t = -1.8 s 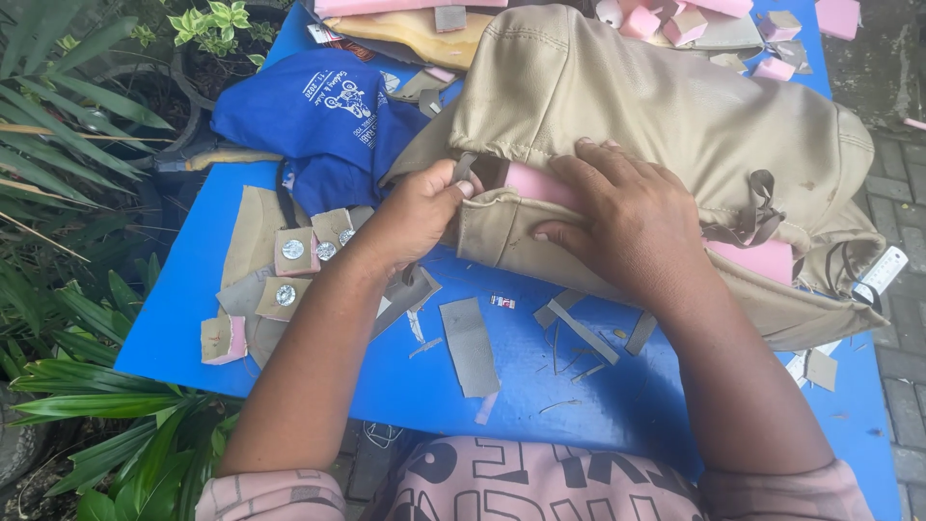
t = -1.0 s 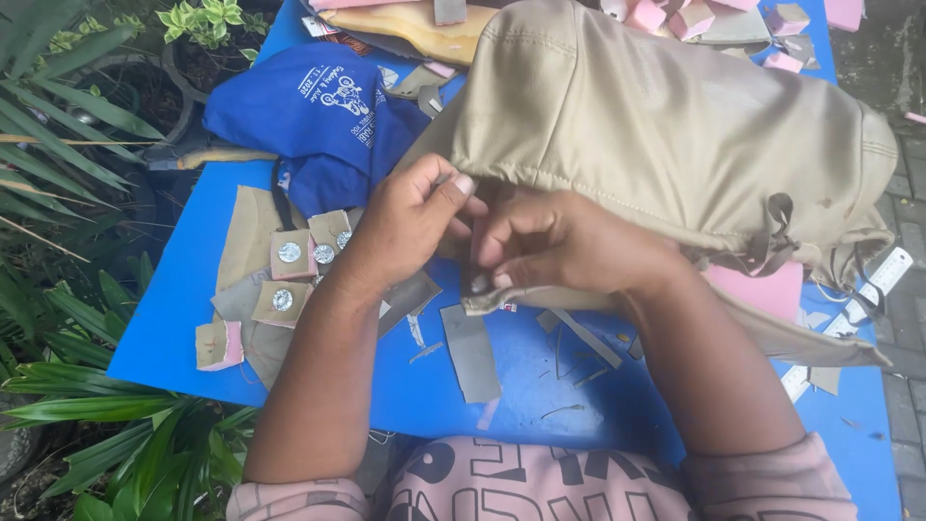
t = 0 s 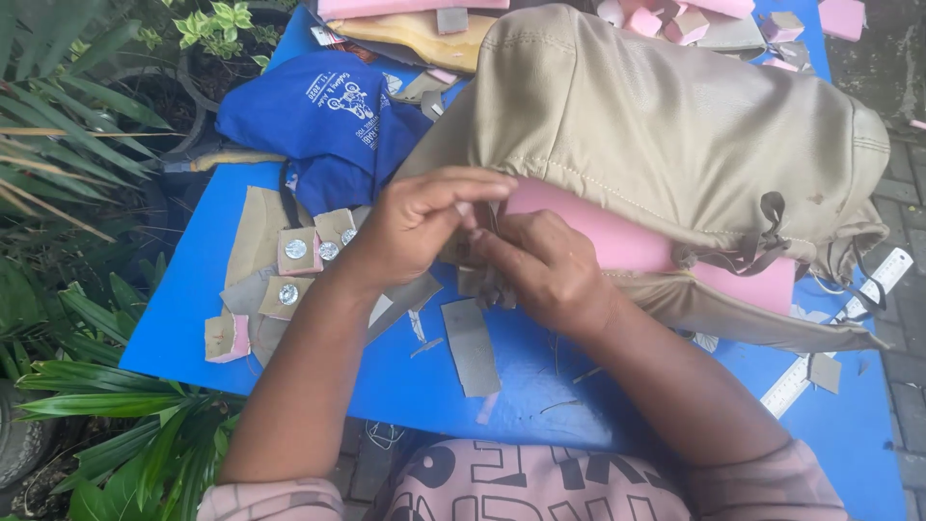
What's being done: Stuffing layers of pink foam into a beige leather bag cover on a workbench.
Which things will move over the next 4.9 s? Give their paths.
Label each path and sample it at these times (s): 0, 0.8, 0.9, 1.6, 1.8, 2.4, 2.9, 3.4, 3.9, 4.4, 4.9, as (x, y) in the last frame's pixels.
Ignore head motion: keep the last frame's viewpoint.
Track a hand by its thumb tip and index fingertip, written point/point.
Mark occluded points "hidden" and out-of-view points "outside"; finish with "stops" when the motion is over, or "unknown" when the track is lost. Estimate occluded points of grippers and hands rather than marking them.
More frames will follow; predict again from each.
left hand: (469, 202)/(508, 193) (527, 210)/(505, 237) (520, 212)/(504, 236) (519, 235)/(494, 244) (521, 233)/(507, 239) (531, 213)/(513, 242) (529, 203)/(533, 204) (462, 215)/(454, 228) (549, 196)/(543, 219) (534, 215)/(536, 210) (535, 211)/(537, 200)
right hand: (484, 242)/(481, 237) (518, 201)/(521, 194) (519, 202)/(528, 189) (512, 221)/(522, 207) (510, 218)/(520, 207) (526, 248)/(539, 246) (528, 223)/(515, 203) (592, 208)/(590, 213) (585, 220)/(574, 213) (543, 210)/(547, 197) (542, 204)/(547, 197)

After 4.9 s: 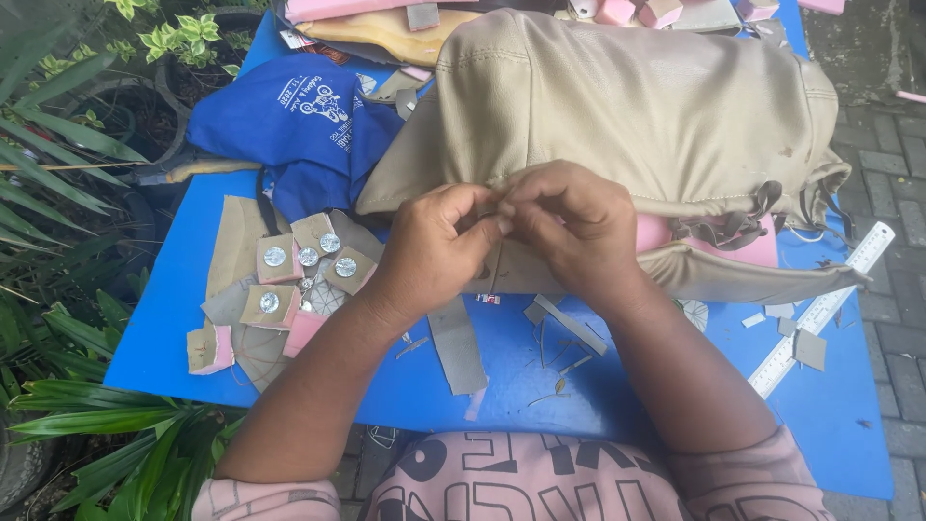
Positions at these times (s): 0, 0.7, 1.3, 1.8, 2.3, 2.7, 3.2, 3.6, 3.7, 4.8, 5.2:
beige leather cover stuffed with pink foam: (629, 151) (631, 149) (631, 152) (632, 147) (641, 150) (632, 149) (654, 150) (645, 155) (652, 155) (626, 159) (639, 146)
left hand: (502, 207)/(505, 196) (489, 208)/(498, 200) (481, 210)/(488, 202) (478, 222)/(511, 231) (505, 208)/(515, 213) (452, 216)/(449, 216) (522, 219)/(514, 137) (498, 200)/(510, 112) (637, 232)/(678, 148) (761, 283)/(750, 271) (795, 247)/(796, 233)
right hand: (508, 200)/(511, 193) (516, 201)/(512, 205) (515, 202)/(507, 206) (529, 213)/(499, 198) (510, 207)/(495, 208) (537, 194)/(537, 203) (577, 224)/(589, 214) (677, 232)/(709, 206) (664, 257)/(692, 233) (833, 297)/(814, 301) (846, 285)/(825, 283)

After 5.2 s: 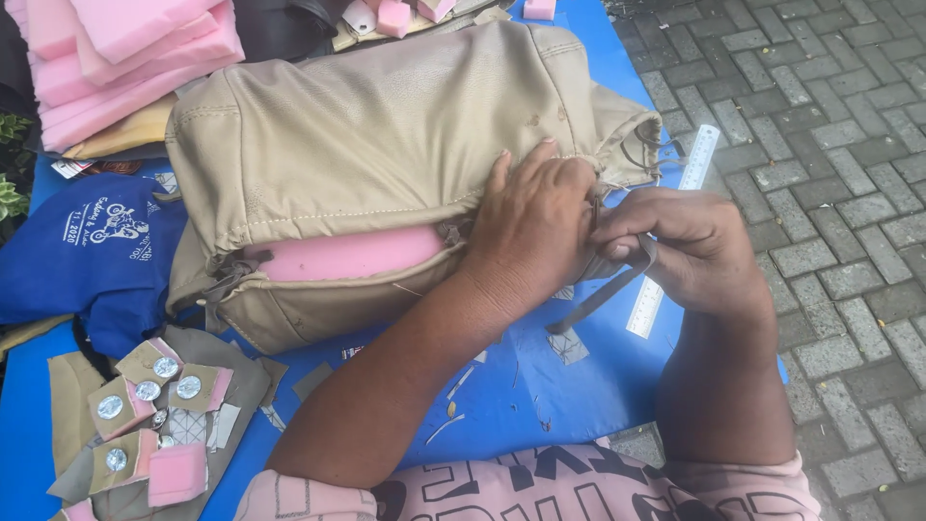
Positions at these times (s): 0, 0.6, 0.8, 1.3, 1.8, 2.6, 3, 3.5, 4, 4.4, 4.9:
left hand: (585, 211)/(580, 197) (586, 194)/(577, 193) (584, 198)/(580, 205) (592, 212)/(572, 227) (573, 237)/(572, 196) (558, 264)/(565, 262) (591, 213)/(589, 233) (599, 211)/(582, 208) (589, 189)/(590, 194) (611, 221)/(615, 223) (597, 245)/(597, 253)
right hand: (607, 248)/(599, 247) (606, 222)/(587, 220) (608, 230)/(610, 230) (599, 245)/(612, 238) (608, 243)/(600, 213) (614, 238)/(613, 245) (616, 206)/(616, 217) (637, 199)/(613, 205) (633, 284)/(614, 222) (611, 227)/(606, 219) (589, 225)/(596, 239)

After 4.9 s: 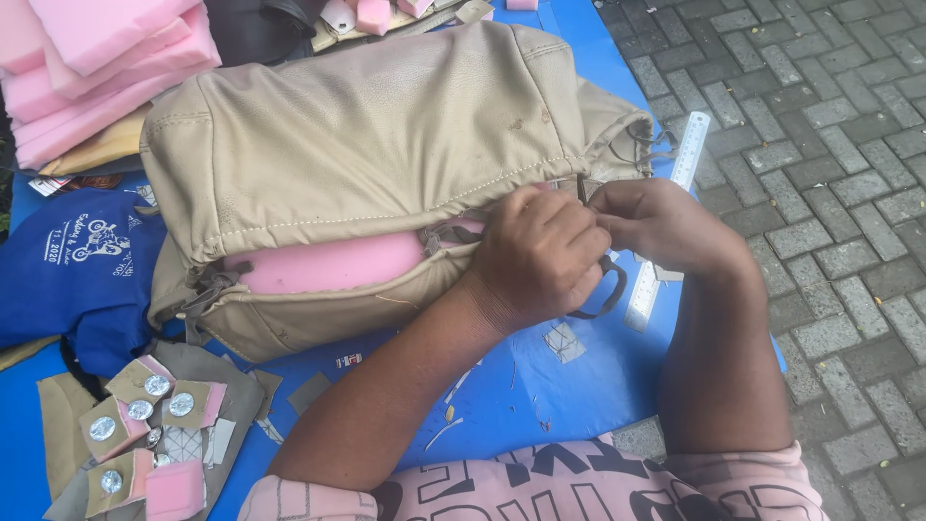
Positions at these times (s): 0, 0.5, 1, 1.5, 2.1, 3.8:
beige leather cover stuffed with pink foam: (373, 185) (378, 183) (376, 181) (389, 180) (381, 188) (392, 212)
left hand: (590, 240)/(591, 248) (586, 206)/(601, 168) (572, 207)/(578, 208) (361, 230)/(337, 189) (247, 247)/(135, 188) (159, 300)/(86, 264)
right hand: (582, 217)/(590, 232) (597, 226)/(598, 221) (598, 224)/(623, 227) (614, 159)/(580, 181) (561, 156)/(541, 177) (778, 202)/(743, 205)

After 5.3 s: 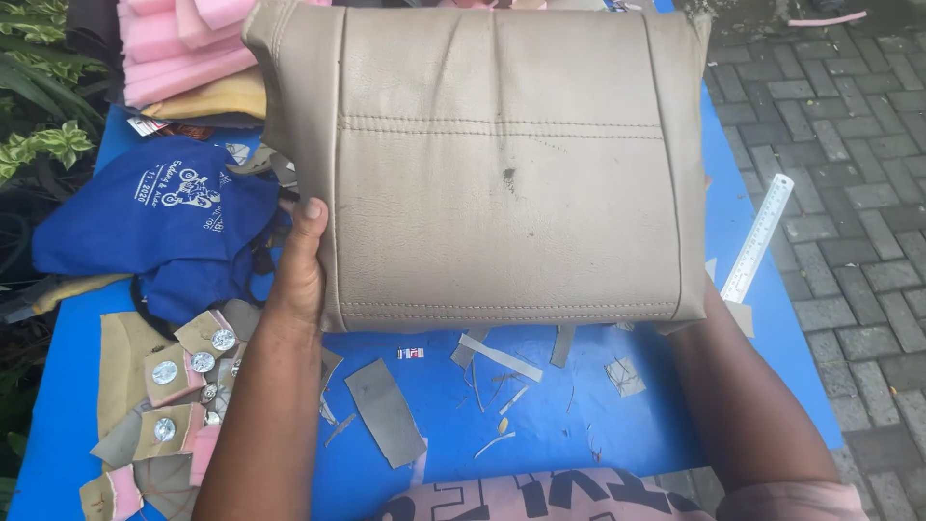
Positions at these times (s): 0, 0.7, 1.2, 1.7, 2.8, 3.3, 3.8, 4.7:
beige leather cover stuffed with pink foam: (499, 168) (470, 177) (467, 186) (488, 180) (468, 194) stops
left hand: (321, 196)/(329, 169) (284, 202)/(288, 176) (267, 193)/(239, 169) (320, 227)/(299, 191) (237, 214)/(189, 169) (452, 178)/(421, 113) (452, 190)/(419, 120) (455, 205)/(441, 156)
right hand: (647, 211)/(613, 196) (681, 181)/(608, 167) (737, 201)/(629, 172) (687, 213)/(637, 203) (757, 188)/(691, 154) (528, 186)/(539, 108) (511, 199)/(528, 128) (479, 245)/(484, 171)

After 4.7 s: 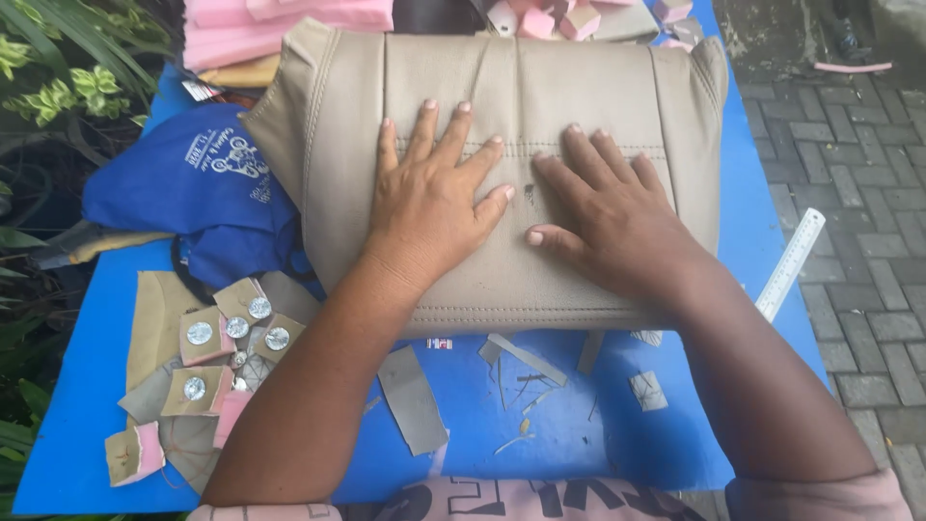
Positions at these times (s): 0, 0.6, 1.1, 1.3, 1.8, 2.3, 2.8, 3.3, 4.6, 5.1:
left hand: (508, 193)/(500, 144) (351, 83)/(275, 21) (357, 139)/(344, 153) (355, 143)/(334, 138) (326, 148)/(302, 137) (312, 167)/(358, 172) (292, 145)/(330, 150) (291, 133)/(356, 151) (325, 142)/(350, 137) (342, 144)/(363, 157)
right hand: (530, 234)/(539, 164) (521, 198)/(541, 122) (521, 197)/(539, 120) (519, 196)/(538, 123) (519, 197)/(537, 122) (518, 196)/(535, 123) (518, 200)/(537, 123) (517, 199)/(535, 122) (516, 199)/(537, 126) (522, 185)/(543, 123)

